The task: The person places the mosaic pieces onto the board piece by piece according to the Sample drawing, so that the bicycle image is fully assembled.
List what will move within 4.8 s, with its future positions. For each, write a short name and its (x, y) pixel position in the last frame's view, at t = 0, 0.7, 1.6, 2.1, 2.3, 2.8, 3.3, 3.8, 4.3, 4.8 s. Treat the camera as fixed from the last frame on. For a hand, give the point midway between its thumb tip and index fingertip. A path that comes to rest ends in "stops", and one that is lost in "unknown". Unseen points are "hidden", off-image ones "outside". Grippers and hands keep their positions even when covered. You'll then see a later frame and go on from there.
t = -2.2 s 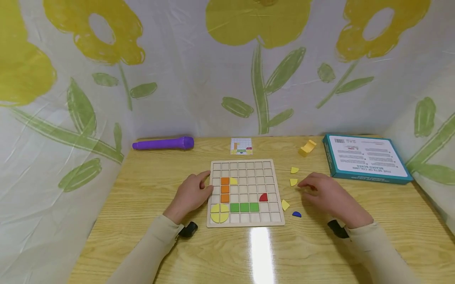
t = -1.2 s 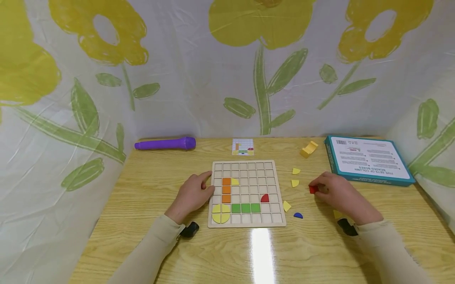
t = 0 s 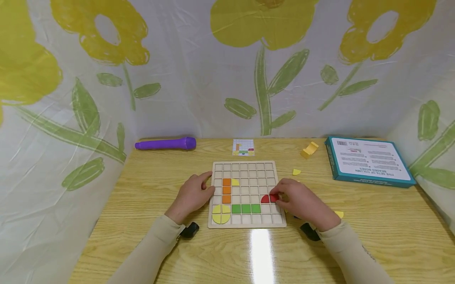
yellow quarter-circle tile: (287, 207) (287, 207) (287, 207) (287, 207) (287, 207) (287, 208) (288, 209) (279, 207) (267, 209) (266, 209)
right hand: (267, 198) (267, 198) (289, 193) (287, 199) (282, 203) (279, 206) (281, 207) (273, 206) (260, 208) (260, 208)

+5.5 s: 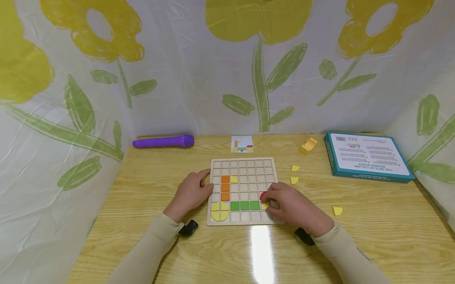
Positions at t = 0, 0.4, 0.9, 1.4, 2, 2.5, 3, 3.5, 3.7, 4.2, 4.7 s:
yellow quarter-circle tile: (338, 211) (338, 211) (338, 211) (338, 211) (334, 209) (327, 207) (289, 201) (275, 204) stops
right hand: (259, 206) (259, 206) (267, 198) (309, 204) (329, 213) (318, 208) (283, 201) (268, 204) stops

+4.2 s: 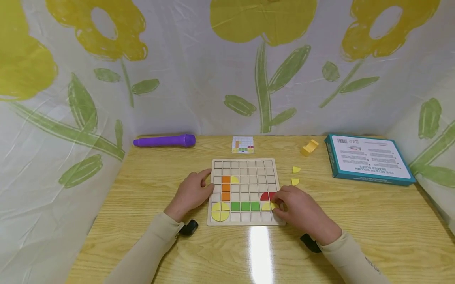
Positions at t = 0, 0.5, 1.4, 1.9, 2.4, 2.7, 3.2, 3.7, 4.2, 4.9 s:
yellow quarter-circle tile: (296, 170) (296, 170) (296, 171) (296, 171) (295, 175) (295, 177) (294, 182) (270, 210) (266, 214) (266, 214)
right hand: (268, 206) (269, 206) (291, 176) (288, 172) (297, 175) (300, 177) (290, 186) (265, 211) (260, 216) (261, 214)

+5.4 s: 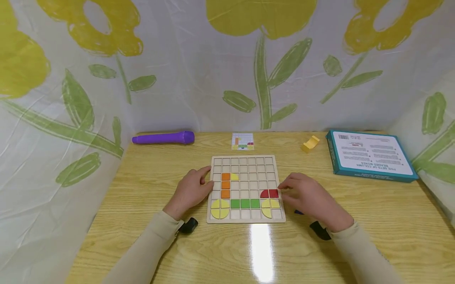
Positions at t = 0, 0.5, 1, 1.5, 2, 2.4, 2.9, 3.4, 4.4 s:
yellow quarter-circle tile: (295, 178) (295, 178) (295, 180) (294, 183) (280, 203) (276, 212) stops
right hand: (274, 192) (284, 179) (287, 180) (285, 184) (273, 204) (269, 213) (269, 214) (275, 208) (296, 217)

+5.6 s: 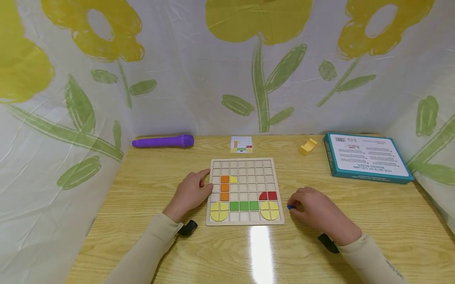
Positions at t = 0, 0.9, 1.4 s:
blue semicircle tile: (291, 207) (248, 211) (244, 213)
right hand: (283, 208) (243, 212) (240, 212)

